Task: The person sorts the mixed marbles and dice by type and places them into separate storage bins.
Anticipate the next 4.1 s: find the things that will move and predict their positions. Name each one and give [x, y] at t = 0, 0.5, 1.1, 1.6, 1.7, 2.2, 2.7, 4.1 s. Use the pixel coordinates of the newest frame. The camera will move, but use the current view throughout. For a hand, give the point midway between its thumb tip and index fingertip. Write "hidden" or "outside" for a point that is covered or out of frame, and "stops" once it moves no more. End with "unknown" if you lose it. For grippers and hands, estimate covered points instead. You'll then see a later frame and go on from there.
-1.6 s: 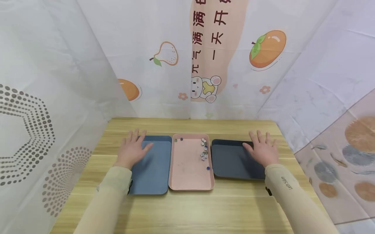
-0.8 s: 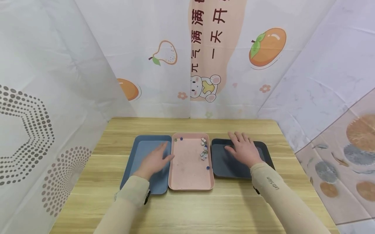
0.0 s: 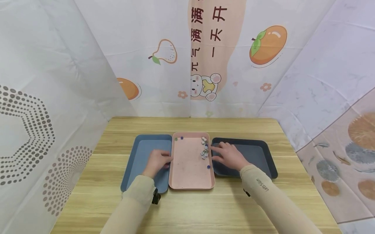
dark blue marble: [209, 167] [209, 167] [209, 167] [208, 166] [208, 166] [208, 166] [207, 157] [216, 151]
right hand: [210, 155] [207, 163] [206, 166] [208, 170] [208, 170] [207, 170] [206, 160] [216, 150]

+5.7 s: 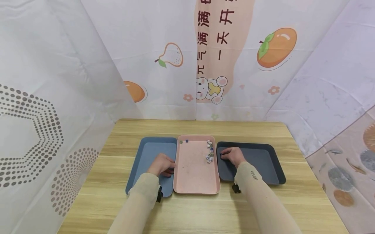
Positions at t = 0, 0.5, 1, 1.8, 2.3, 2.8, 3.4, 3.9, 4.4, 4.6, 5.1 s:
right hand: [221, 157] [223, 153] [232, 150] [228, 154] [220, 155] [213, 154] [209, 155] [209, 156] stops

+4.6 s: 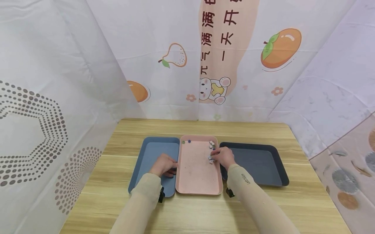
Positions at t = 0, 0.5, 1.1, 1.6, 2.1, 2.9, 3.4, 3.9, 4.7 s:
green glass marble: [213, 155] [213, 155] [212, 156] [213, 152] [219, 150] [233, 149] [236, 152] stops
right hand: [210, 158] [211, 158] [210, 160] [211, 155] [218, 150] [233, 150] [236, 153] [235, 155] [238, 154]

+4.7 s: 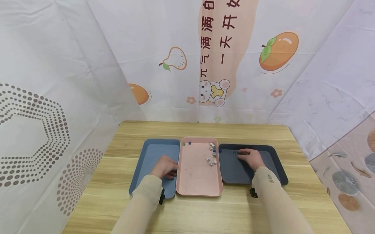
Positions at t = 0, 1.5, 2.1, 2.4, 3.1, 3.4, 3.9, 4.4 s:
right hand: [238, 155] [215, 154] [213, 158] [214, 158] [214, 160] [212, 158] [214, 154] [215, 154]

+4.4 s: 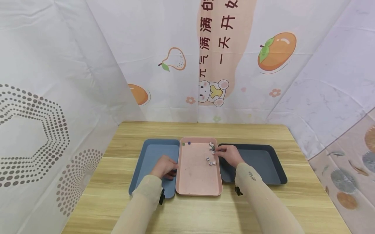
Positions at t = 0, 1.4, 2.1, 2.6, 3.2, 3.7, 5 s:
blue glass marble: [215, 151] [223, 151] [226, 156] [227, 156] [227, 157] [224, 156] hidden
right hand: [214, 153] [223, 155] [226, 157] [227, 158] [228, 156] [228, 150] [217, 166]

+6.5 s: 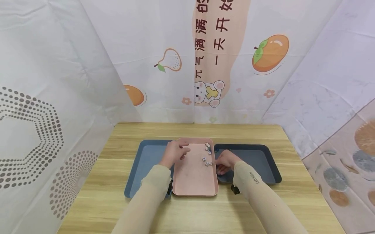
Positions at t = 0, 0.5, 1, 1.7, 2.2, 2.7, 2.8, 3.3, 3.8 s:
small white die: [203, 159] [203, 159] [203, 159] [204, 159] [204, 159] [201, 157] [199, 156] [189, 151] [179, 147]
left hand: [188, 148] [198, 153] [203, 158] [203, 158] [204, 161] [200, 160] [198, 159] [189, 153] [178, 148]

